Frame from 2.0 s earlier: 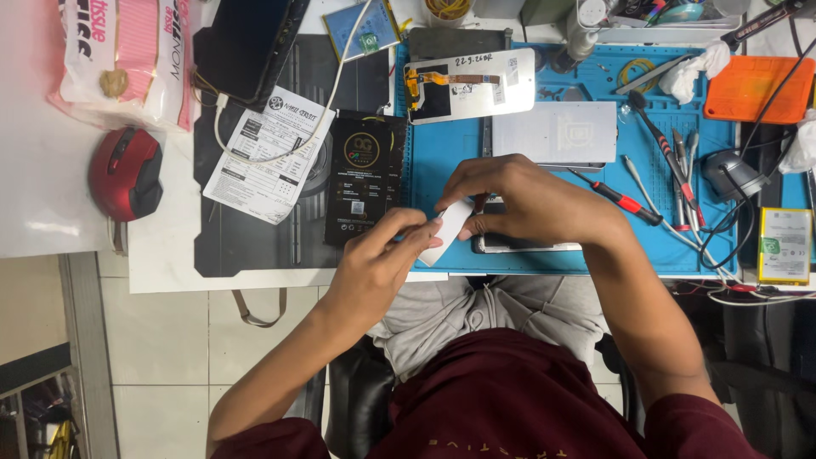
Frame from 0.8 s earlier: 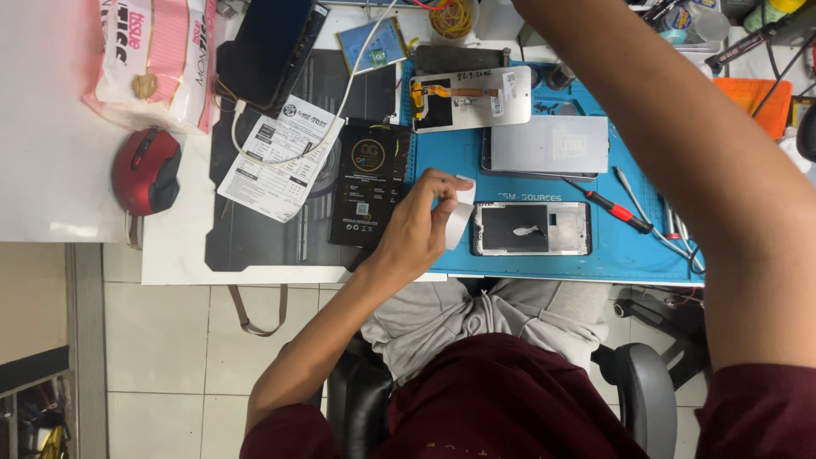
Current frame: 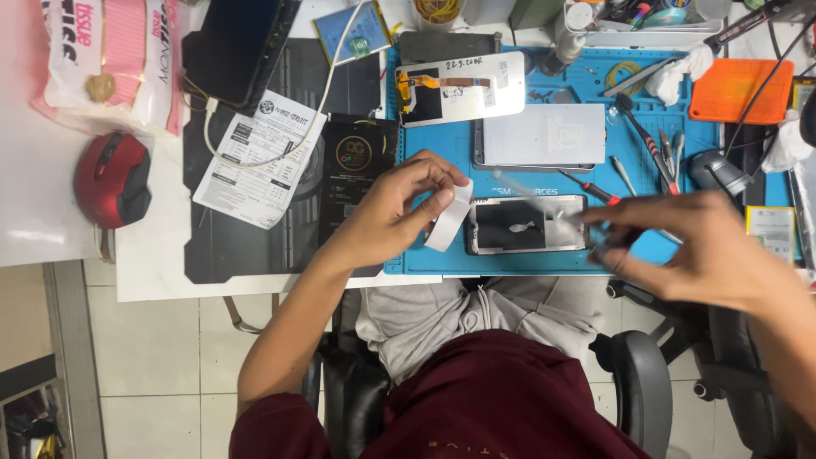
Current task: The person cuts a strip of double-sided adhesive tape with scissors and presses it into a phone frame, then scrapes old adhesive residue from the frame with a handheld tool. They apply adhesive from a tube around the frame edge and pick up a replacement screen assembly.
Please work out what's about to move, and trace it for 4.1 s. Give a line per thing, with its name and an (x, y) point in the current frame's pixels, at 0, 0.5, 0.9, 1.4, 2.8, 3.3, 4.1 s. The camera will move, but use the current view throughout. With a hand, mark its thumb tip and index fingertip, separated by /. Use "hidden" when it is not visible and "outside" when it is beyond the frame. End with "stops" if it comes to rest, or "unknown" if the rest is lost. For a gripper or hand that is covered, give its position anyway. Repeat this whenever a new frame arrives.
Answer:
white double-sided tape roll: (447, 219) (458, 219) (459, 216) (464, 212) (463, 217) (467, 215) (469, 211)
black-handled scissors: (584, 229) (529, 235) (529, 230) (531, 229) (530, 236) (533, 233) (534, 227)
left hand: (450, 196)/(448, 199) (463, 191)/(460, 199) (463, 188)/(462, 197) (465, 184)/(463, 195) (465, 193)/(464, 200) (469, 190)/(467, 200) (472, 187)/(470, 195)
right hand: (606, 258)/(583, 216) (570, 269)/(538, 227) (566, 262)/(535, 222) (568, 264)/(537, 223) (569, 269)/(538, 230) (573, 267)/(543, 229) (575, 261)/(545, 221)

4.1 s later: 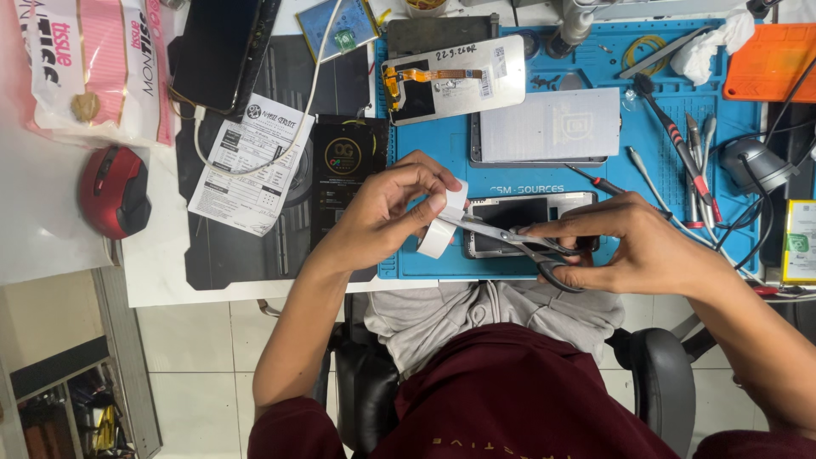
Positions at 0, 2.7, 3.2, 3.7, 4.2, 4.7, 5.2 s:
small white adhesive tape strip: hidden hidden hidden hidden (550, 242) (540, 233) (542, 226)
right hand: (561, 276)/(528, 233) (571, 28)/outside (802, 397)/(806, 366) outside (586, 246)/(584, 232) (555, 240)/(552, 225) (554, 231)/(558, 221)

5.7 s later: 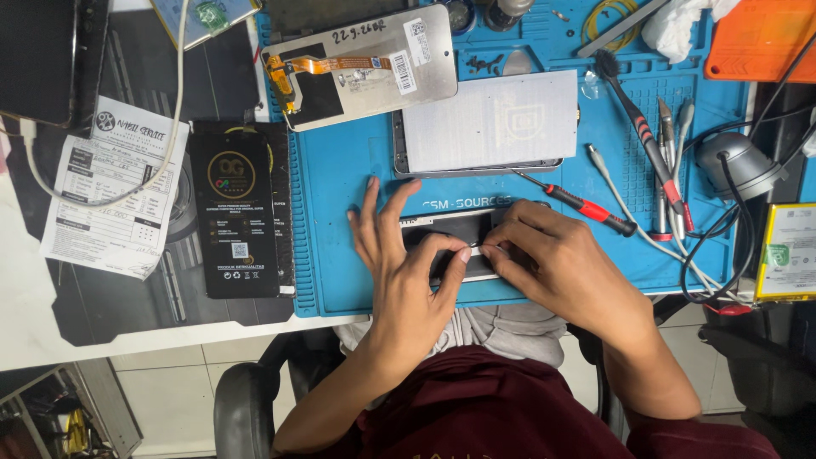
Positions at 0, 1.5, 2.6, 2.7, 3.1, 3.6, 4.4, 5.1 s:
left hand: (469, 254)/(456, 252) (470, 252)/(456, 250) (441, 256)/(443, 245) (446, 268)/(453, 252) (462, 280)/(461, 250) (457, 268)/(457, 237) stops
right hand: (488, 257)/(491, 244) (486, 257)/(493, 244) (515, 254)/(519, 238) (513, 263)/(513, 244) (483, 275)/(491, 243) (486, 259)/(489, 248) (487, 254)/(485, 246) (489, 253)/(490, 243)

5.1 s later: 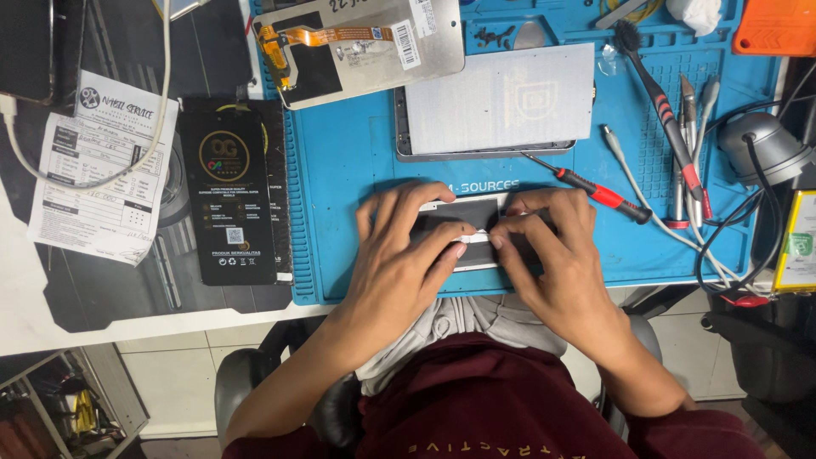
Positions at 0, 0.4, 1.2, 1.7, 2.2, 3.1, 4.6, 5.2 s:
left hand: (465, 252)/(466, 232) (477, 241)/(469, 228) (472, 238)/(467, 224) (468, 253)/(467, 227) (465, 254)/(460, 225) (462, 263)/(465, 235) (439, 248)/(455, 223) (454, 228)/(462, 215)
right hand: (499, 241)/(502, 230) (504, 241)/(511, 229) (489, 261)/(506, 224) (496, 250)/(502, 226) (492, 246)/(496, 221) (497, 251)/(492, 225) (505, 258)/(498, 233) (503, 256)/(498, 233)

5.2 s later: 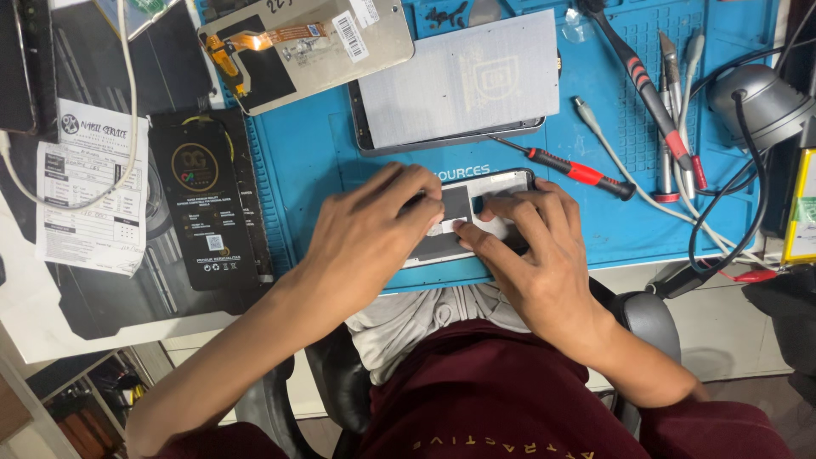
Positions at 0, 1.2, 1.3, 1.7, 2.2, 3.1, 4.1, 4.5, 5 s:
left hand: (419, 222)/(425, 208) (437, 278)/(429, 229) (437, 279)/(428, 230) (438, 280)/(429, 224) (432, 281)/(428, 226) stops
right hand: (471, 247)/(461, 224) (466, 244)/(458, 217) (464, 248)/(449, 217) (451, 257)/(443, 215) (443, 262)/(446, 221) (452, 243)/(444, 227) (458, 232)/(442, 215) (479, 233)/(457, 225) (511, 221)/(500, 220)

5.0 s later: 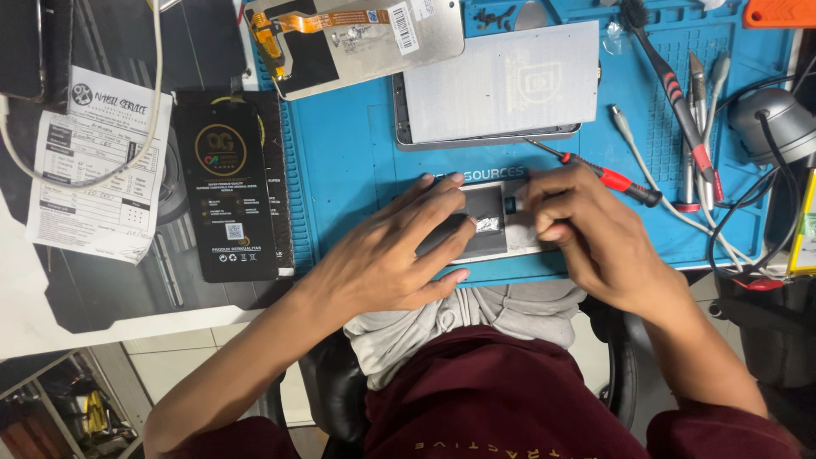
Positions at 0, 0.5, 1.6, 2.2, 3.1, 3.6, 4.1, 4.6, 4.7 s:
left hand: (463, 276)/(463, 228) (466, 262)/(460, 226) (460, 223)/(466, 205) (461, 226)/(464, 202) (447, 220)/(451, 214) (466, 216)/(459, 206) (484, 213)/(477, 182) (488, 216)/(485, 191) (488, 219)/(486, 192)
right hand: (549, 223)/(543, 220) (530, 238)/(507, 220) (526, 241)/(508, 220) (524, 239)/(508, 218) (525, 246)/(510, 219) (526, 239)/(514, 218) (526, 246)/(511, 219) stops

